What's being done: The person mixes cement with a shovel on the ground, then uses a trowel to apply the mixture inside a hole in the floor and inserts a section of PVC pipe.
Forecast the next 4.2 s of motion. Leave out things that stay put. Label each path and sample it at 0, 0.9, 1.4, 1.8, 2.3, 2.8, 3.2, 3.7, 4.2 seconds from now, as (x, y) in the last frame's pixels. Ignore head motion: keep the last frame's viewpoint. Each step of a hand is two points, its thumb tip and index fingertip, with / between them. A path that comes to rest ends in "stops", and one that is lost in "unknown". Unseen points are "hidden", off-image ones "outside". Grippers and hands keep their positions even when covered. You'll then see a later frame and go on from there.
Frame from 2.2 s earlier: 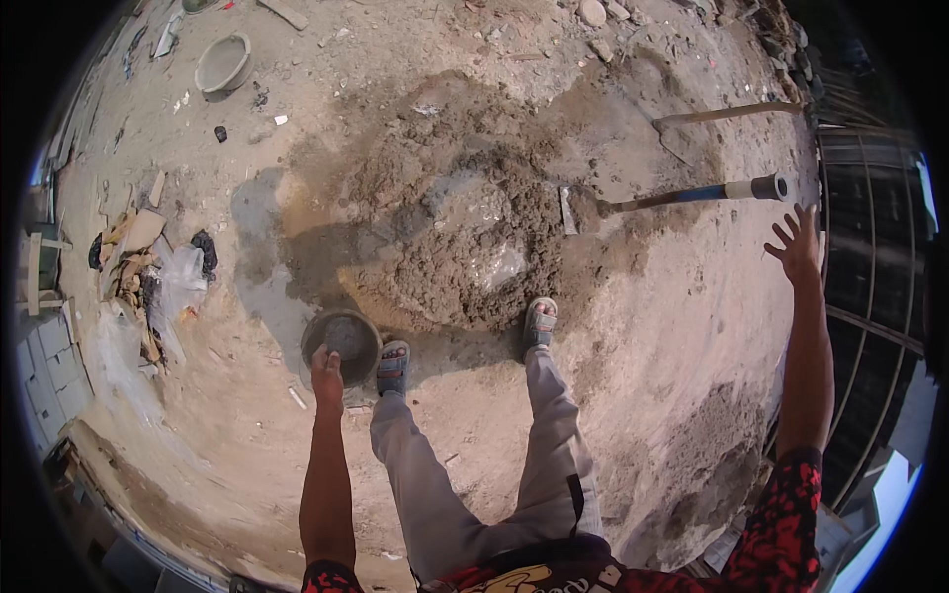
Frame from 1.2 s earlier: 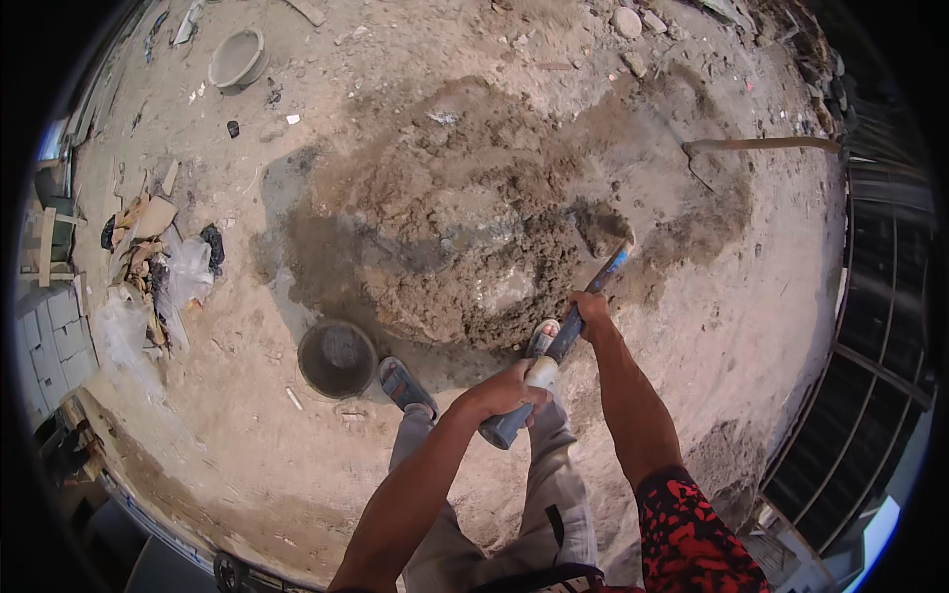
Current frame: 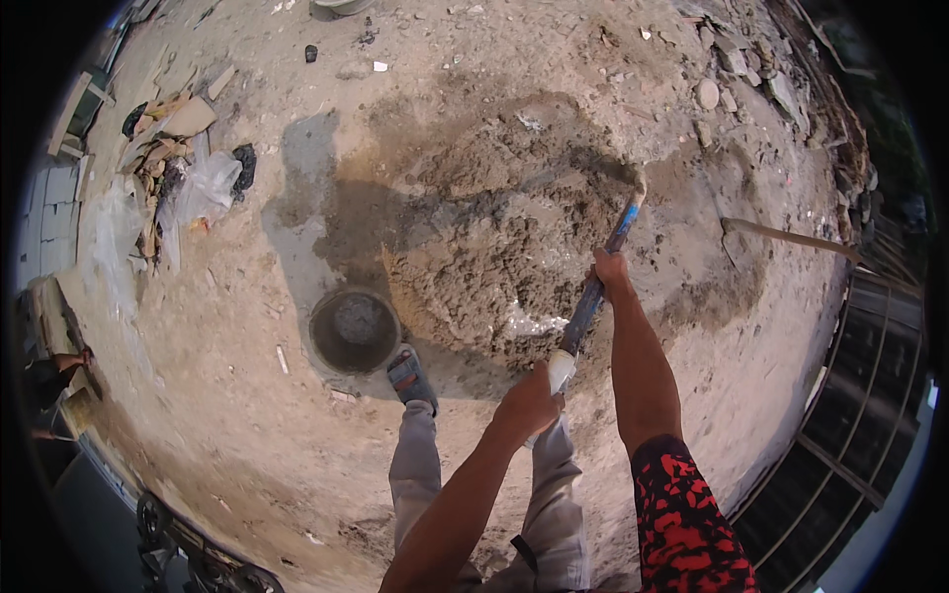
hoe with blue and white handle: (612, 248) (594, 234) (586, 346) (634, 282) (556, 343) (596, 336) (535, 435) (331, 441) (561, 362)
left hand: (561, 399)/(540, 372) (567, 421)/(544, 395) (545, 548)/(520, 523) (602, 396)/(591, 403) (552, 513)/(542, 515) (672, 505)/(621, 477) outside (274, 580)/(261, 560) (444, 528)/(433, 505)
right hand: (596, 247)/(598, 258) (578, 240)/(580, 254) (566, 380)/(567, 382) (619, 274)/(618, 286) (538, 350)/(536, 360) (578, 298)/(582, 303) (534, 373)/(537, 382) (305, 435)/(309, 434) (551, 348)/(555, 352)

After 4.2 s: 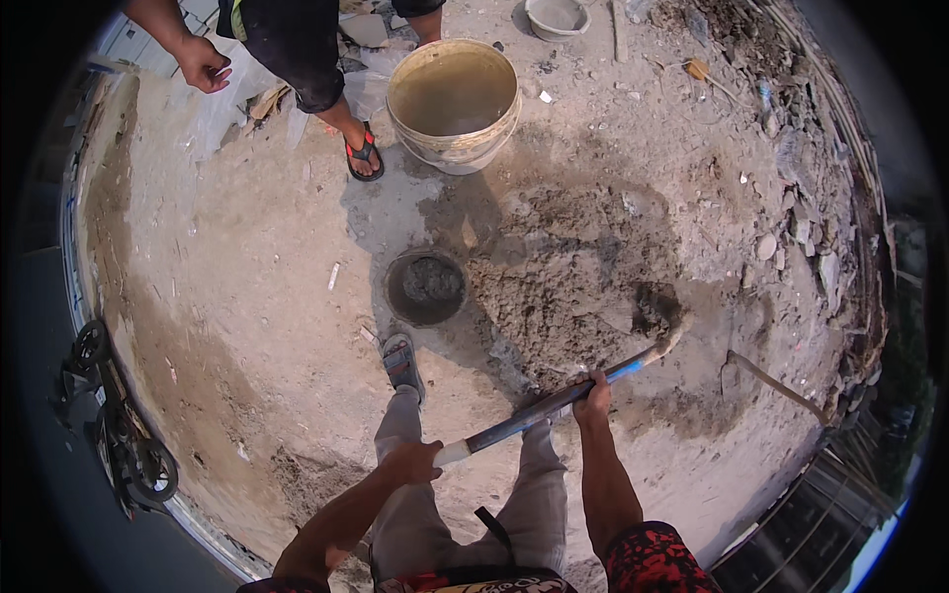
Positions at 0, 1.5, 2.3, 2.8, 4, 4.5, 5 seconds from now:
hoe with blue and white handle: (590, 385) (640, 369) (402, 373) (655, 363) (644, 393) (384, 371) (588, 383)
left hand: (440, 475)/(437, 453) (646, 517)/(622, 458) (252, 466)/(250, 440) (565, 470)/(556, 449) (643, 537)/(618, 477) (221, 481)/(216, 449) (421, 472)/(420, 450)
right hand: (591, 370)/(592, 374) (620, 348)/(620, 355) (360, 373)/(371, 373) (646, 358)/(647, 362) (640, 351)/(637, 359) (399, 351)/(402, 352) (605, 362)/(602, 366)

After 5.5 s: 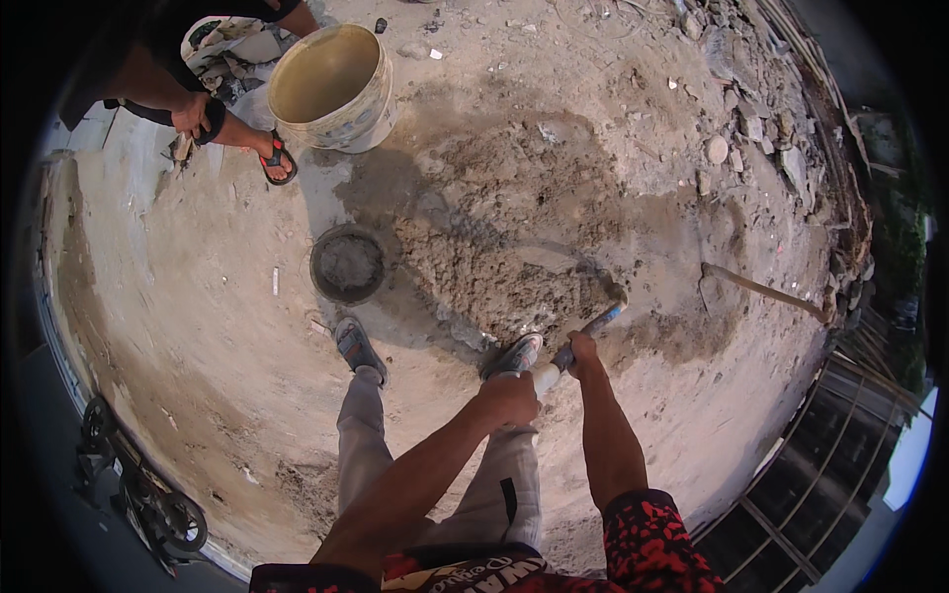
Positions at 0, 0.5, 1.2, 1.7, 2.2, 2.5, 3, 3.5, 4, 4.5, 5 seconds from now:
hoe with blue and white handle: (584, 334) (531, 334) (362, 347) (397, 329) (528, 288) (534, 322) (476, 334) (252, 351) (472, 308) (529, 243) (549, 239)
left hand: (537, 411)/(524, 391) (470, 458)/(453, 418) (184, 479)/(183, 427) (271, 467)/(267, 445) (469, 426)/(443, 409) (519, 455)/(488, 424) (307, 519)/(323, 442) (162, 457)/(157, 430) (399, 461)/(397, 434) (299, 268)/(285, 265) (339, 276)/(341, 281)
right hand: (569, 330)/(566, 335) (501, 333)/(500, 340) (426, 313)/(426, 321) (416, 308)/(416, 311) (512, 298)/(513, 305) (522, 318)/(520, 325) (524, 289)/(522, 296) (278, 331)/(277, 331) (495, 311)/(507, 305) (627, 334)/(614, 298) (692, 268)/(697, 260)

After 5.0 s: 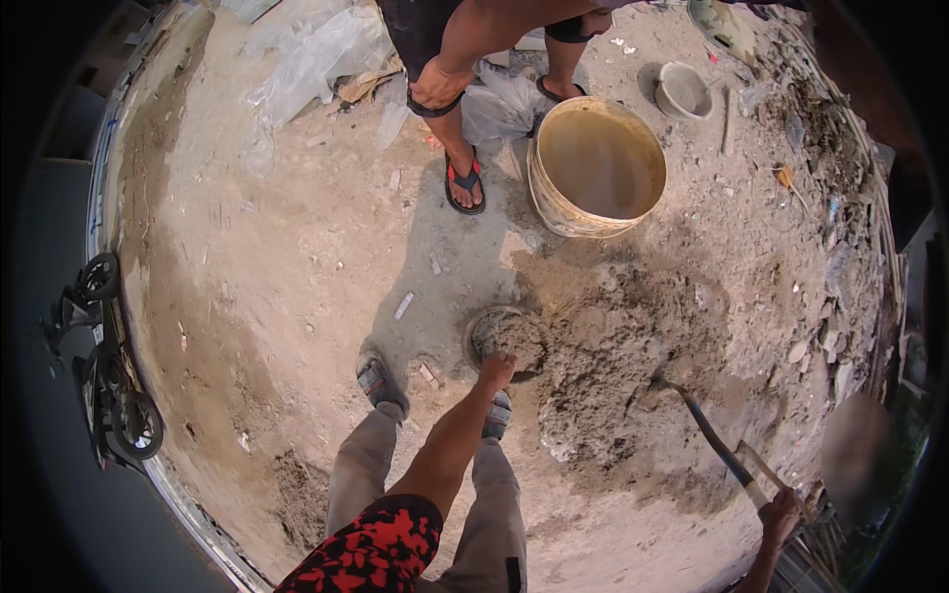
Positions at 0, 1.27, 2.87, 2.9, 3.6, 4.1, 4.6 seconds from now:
small black bucket: (506, 342) (164, 336) (132, 141) (133, 136) (129, 107) (125, 106) (120, 102)
left hand: (516, 359)/(510, 360) (149, 318)/(151, 324) (121, 140)/(119, 144) (122, 136)/(120, 140) (118, 109)/(119, 108) (117, 106)/(118, 106) (111, 105)/(113, 103)
right hand: (783, 494)/(786, 488) (221, 43)/(227, 44) (175, 27)/(179, 25) (181, 26)/(185, 25) (156, 15)/(159, 15) (156, 30)/(158, 29) (155, 37)/(157, 36)

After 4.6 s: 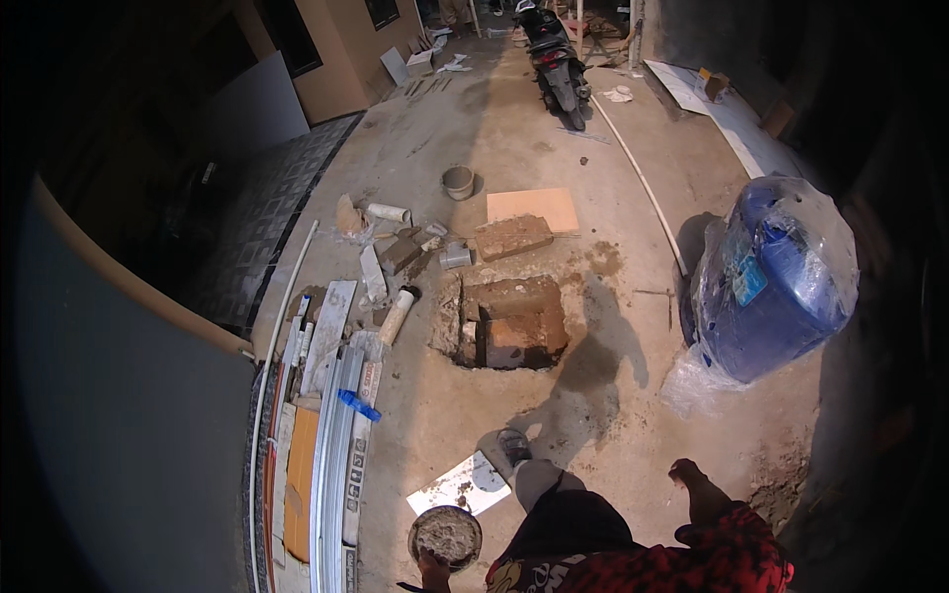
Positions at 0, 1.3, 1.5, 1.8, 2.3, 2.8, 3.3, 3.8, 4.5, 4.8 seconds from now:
small black bucket: (445, 538) (463, 400) stops
wooden-handled trowel: hidden (402, 236) (402, 236) (402, 236) (402, 236) (402, 236) (404, 240) (403, 228) (450, 383) (469, 412)
left hand: (417, 546)/(428, 548) (268, 396)/(268, 400) (275, 391)/(274, 398) (336, 315)/(341, 324) (328, 336)/(331, 338) (366, 258)/(366, 257) (391, 250)/(393, 242) (396, 243)/(394, 244) (339, 344)/(344, 347) (336, 351)/(341, 357)
right hand: (671, 478)/(670, 475) (450, 400)/(457, 405) (447, 414)/(458, 418) (438, 424)/(450, 426) (382, 343)/(391, 344) (410, 269)/(417, 273) (458, 285)/(461, 292) (404, 243)/(412, 248) (429, 401)/(440, 404) (455, 430)/(463, 431)

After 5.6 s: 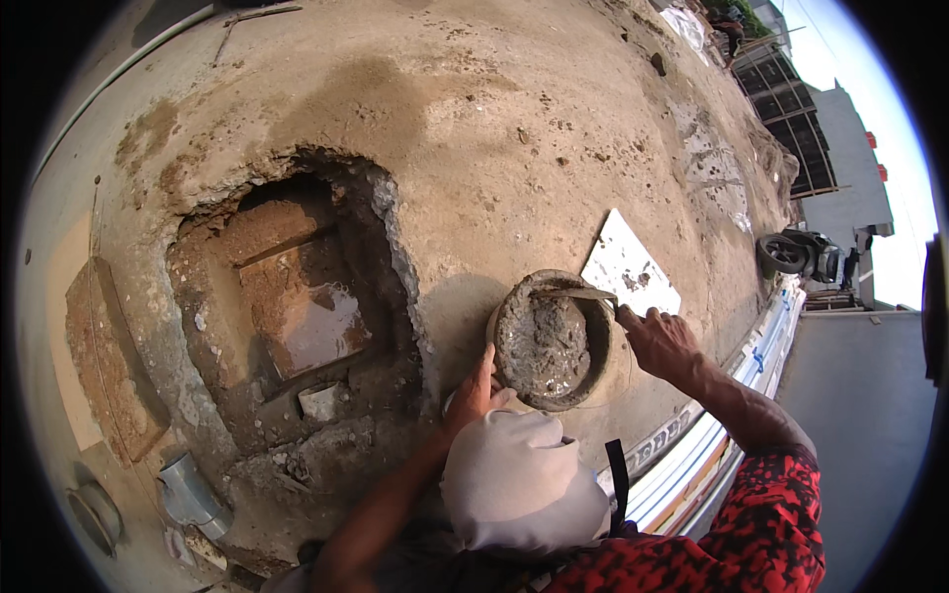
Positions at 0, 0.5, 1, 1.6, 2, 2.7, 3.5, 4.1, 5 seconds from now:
wooden-handled trowel: (599, 296) (585, 369) (561, 396) (608, 365) (450, 317) (319, 245) (594, 360) (586, 354) (587, 378)
left hand: (511, 395)/(489, 347) (510, 380)/(493, 342) (504, 380)/(487, 344) (322, 324)/(306, 295) (210, 465)/(170, 424) (204, 489)/(161, 458) (392, 380)/(372, 316) (507, 385)/(489, 346) (422, 336)/(406, 310)
right hand: (637, 335)/(627, 309) (591, 398)/(591, 392) (556, 403)/(551, 403) (613, 407)/(609, 394) (494, 356)/(491, 349) (336, 234)/(333, 244) (630, 392)/(620, 376) (608, 386)/(604, 378) (608, 409)/(595, 397)

